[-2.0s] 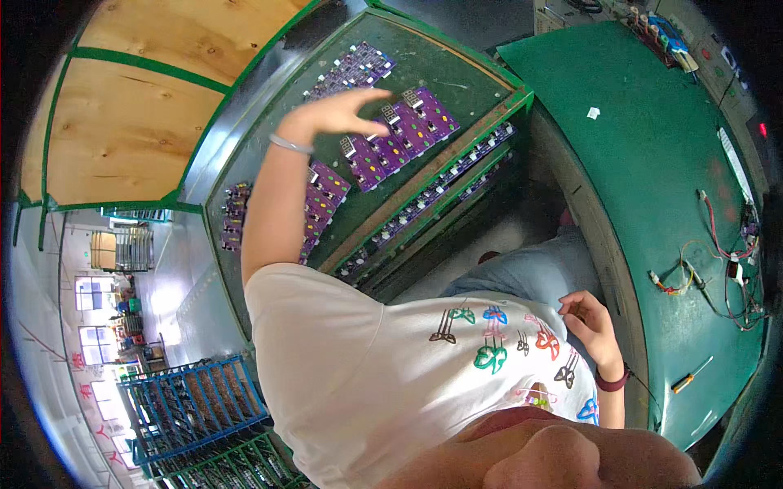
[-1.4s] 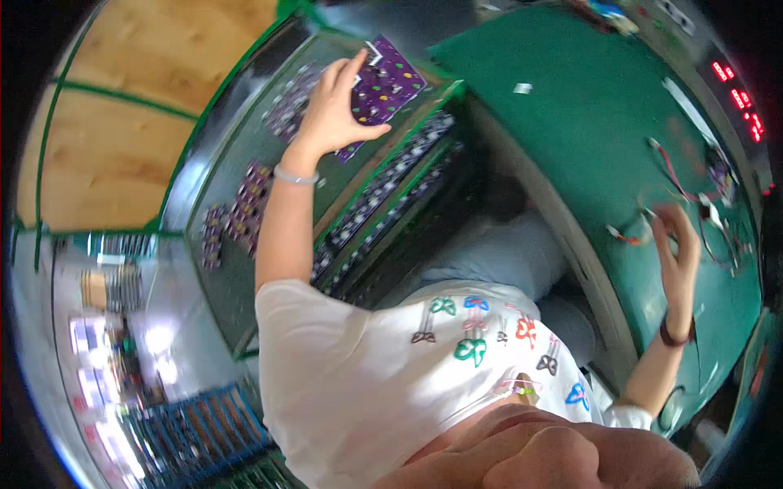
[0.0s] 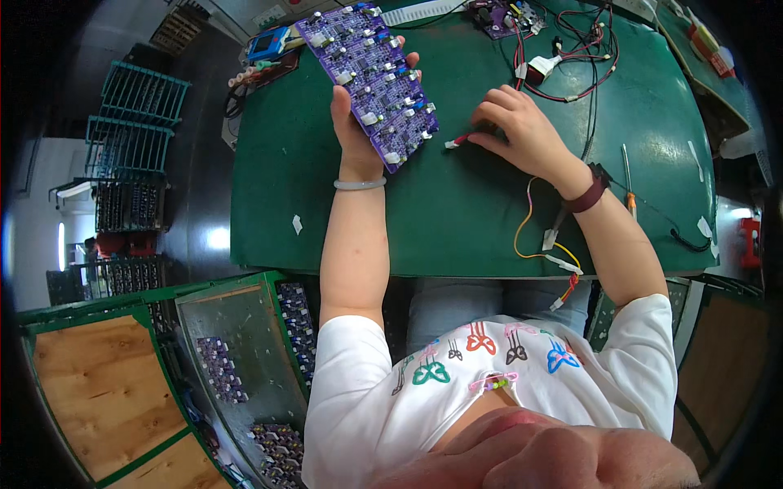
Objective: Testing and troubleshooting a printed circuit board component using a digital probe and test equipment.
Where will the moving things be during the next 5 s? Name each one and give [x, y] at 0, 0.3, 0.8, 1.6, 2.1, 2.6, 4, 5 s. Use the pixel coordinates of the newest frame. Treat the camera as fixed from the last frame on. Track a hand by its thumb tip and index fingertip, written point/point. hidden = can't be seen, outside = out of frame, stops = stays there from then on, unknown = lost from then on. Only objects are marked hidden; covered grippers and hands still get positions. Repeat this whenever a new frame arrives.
purple circuit board panel: [369, 83] [384, 83] [404, 83] [413, 86] [419, 83] [418, 87] [419, 101] [434, 99]
red power lead with white plug: [467, 138] [459, 130] [474, 122] [477, 121] [480, 124] [480, 124] [503, 63] [503, 63]
yellow and red probe lead with white plug: [571, 279] [571, 279] [571, 279] [571, 279] [571, 279] [571, 279] [489, 176] [503, 142]
left hand: [330, 86]/[383, 38] [344, 90]/[394, 38] [357, 90]/[404, 39] [374, 99]/[417, 39] [386, 106]/[423, 42] [385, 108]/[425, 43] [407, 74]/[410, 42] [422, 80]/[390, 53]
right hand: [477, 140]/[478, 122] [468, 154]/[468, 133] [475, 124]/[481, 119] [480, 118]/[495, 124] [481, 122]/[494, 127] [477, 126]/[488, 127] [483, 191]/[484, 180] [504, 117]/[501, 107]

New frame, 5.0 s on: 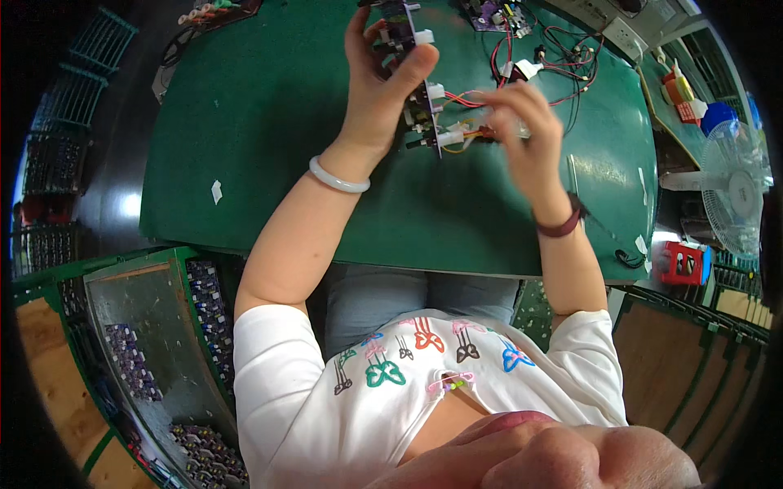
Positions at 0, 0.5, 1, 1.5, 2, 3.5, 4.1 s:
purple circuit board panel: [416, 73] [413, 51] [418, 32] [414, 23] [398, 33] [407, 45] [401, 37]
orange-handled screwdriver: [575, 183] hidden hidden hidden [453, 150] [452, 150] [460, 116]
yellow and red probe lead with white plug: [472, 134] [485, 95] stops
left hand: [413, 49]/[377, 16] [393, 23]/[346, 7] [422, 20]/[357, 6] [430, 13]/[346, 0] [411, 22]/[340, 4] [405, 37]/outside [400, 35]/[344, 1]
right hand: [481, 110]/[481, 100] [521, 81]/[522, 67] [572, 154]/[584, 127] [581, 178]/[579, 173] [449, 130]/[440, 108] [449, 133]/[448, 120] [481, 128]/[477, 113]

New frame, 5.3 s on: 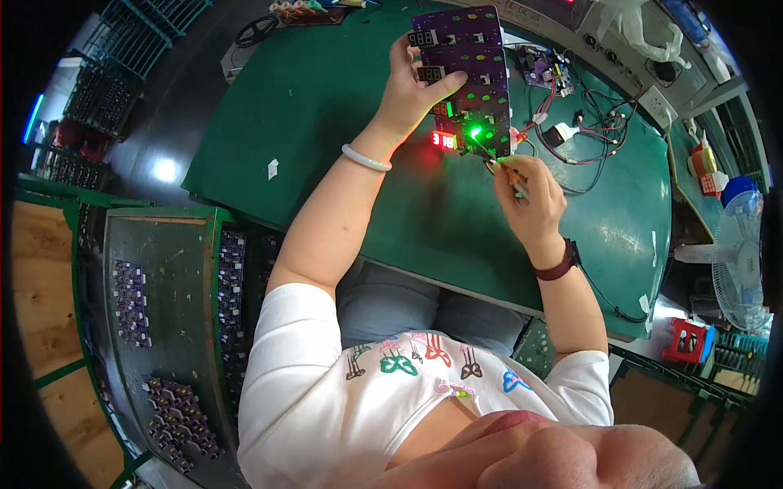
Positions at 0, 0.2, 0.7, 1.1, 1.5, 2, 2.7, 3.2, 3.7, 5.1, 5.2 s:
orange-handled screwdriver: [499, 166] [499, 166] [495, 158] [491, 162] [491, 159] [491, 158] [492, 159] [491, 160] hidden [571, 187] [591, 131]

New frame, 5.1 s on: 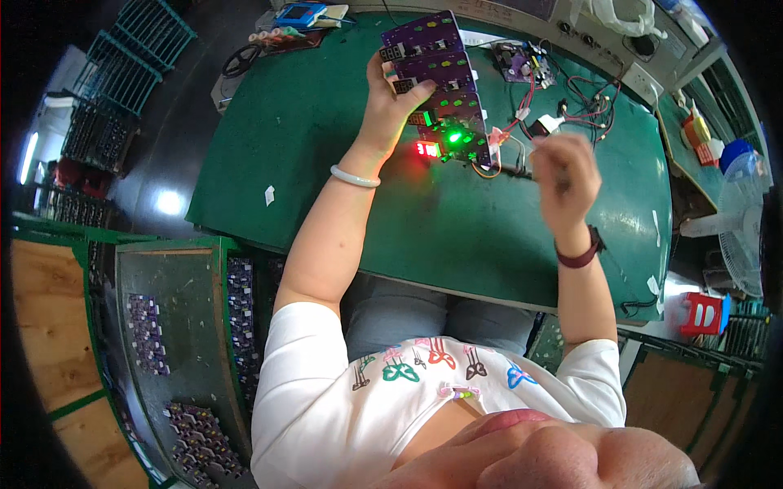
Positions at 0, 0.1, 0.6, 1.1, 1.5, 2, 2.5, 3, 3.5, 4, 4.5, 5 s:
purple circuit board panel: [438, 90] [439, 91] [435, 112] [412, 106] [413, 105] [422, 112] [428, 117] [418, 116] [420, 122] [415, 122] [416, 118] [423, 119]
orange-handled screwdriver: [560, 178] [574, 119] [539, 122] [528, 126] [484, 219] [492, 214] [502, 167] [453, 165] [471, 146] [471, 153] [466, 150] [487, 143]
red power lead with white plug: [516, 120] [516, 120] [516, 120] [516, 120] [516, 120] [516, 120] [516, 120] [492, 155] [503, 143] [499, 144] [491, 141] [519, 109]
yellow and red probe lead with white plug: [497, 139] [497, 139] [497, 139] [497, 139] [501, 189] [507, 180] [495, 209] stops
left hand: [433, 85]/[396, 45] [430, 86]/[399, 45] [414, 90]/[418, 58] [413, 90]/[417, 56] [412, 97]/[418, 64] [429, 102]/[432, 65] [433, 105]/[443, 69] [424, 83]/[441, 69] [426, 85]/[453, 80] [423, 86]/[447, 79] [418, 83]/[450, 77] [425, 89]/[445, 77]
right hand: [538, 151]/[539, 140] [574, 125]/[569, 107] [536, 126]/[554, 119] [531, 129]/[543, 113] [474, 197]/[455, 183] [473, 180]/[480, 172] [480, 164]/[478, 148] [458, 161]/[443, 146] [467, 144]/[467, 133] [466, 145]/[467, 136] [462, 146]/[460, 136] [482, 131]/[482, 122]

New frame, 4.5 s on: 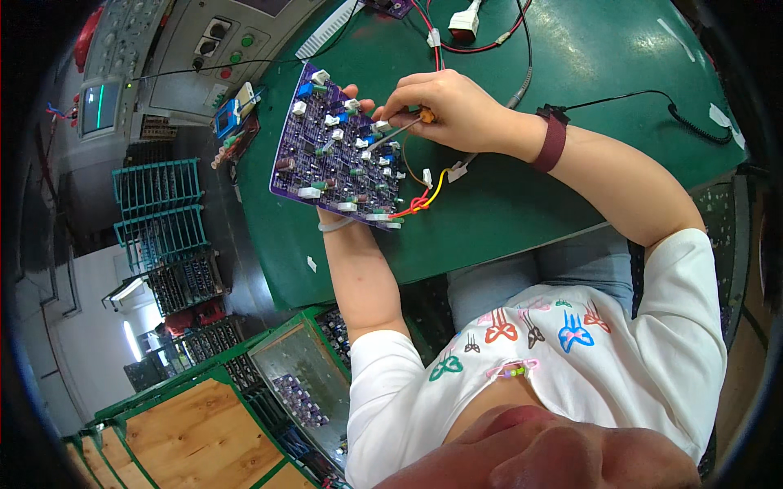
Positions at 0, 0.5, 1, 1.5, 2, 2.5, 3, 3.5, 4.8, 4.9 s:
purple circuit board panel: [335, 149] [344, 141] [351, 106] [353, 99] stops
orange-handled screwdriver: [406, 126] [421, 101] [455, 31] [460, 146] [456, 160] [461, 149] [426, 118] [417, 111] stops
red power lead with white plug: [388, 123] [402, 53] stops
left hand: [306, 127]/[330, 88] [313, 128]/[334, 85] [339, 118]/[272, 97] [362, 105]/[265, 93] [361, 105]/[268, 95] [363, 106]/[271, 94] [359, 105]/[270, 98] [354, 104]/[273, 96] stops
right hand: [400, 127]/[389, 120] [406, 95]/[399, 88] [464, 34]/[460, 23] [432, 96]/[403, 85] [420, 122]/[395, 127] [414, 117]/[418, 113] [426, 122]/[410, 90] [438, 109]/[430, 103] [429, 125]/[424, 110] [429, 124]/[424, 110]

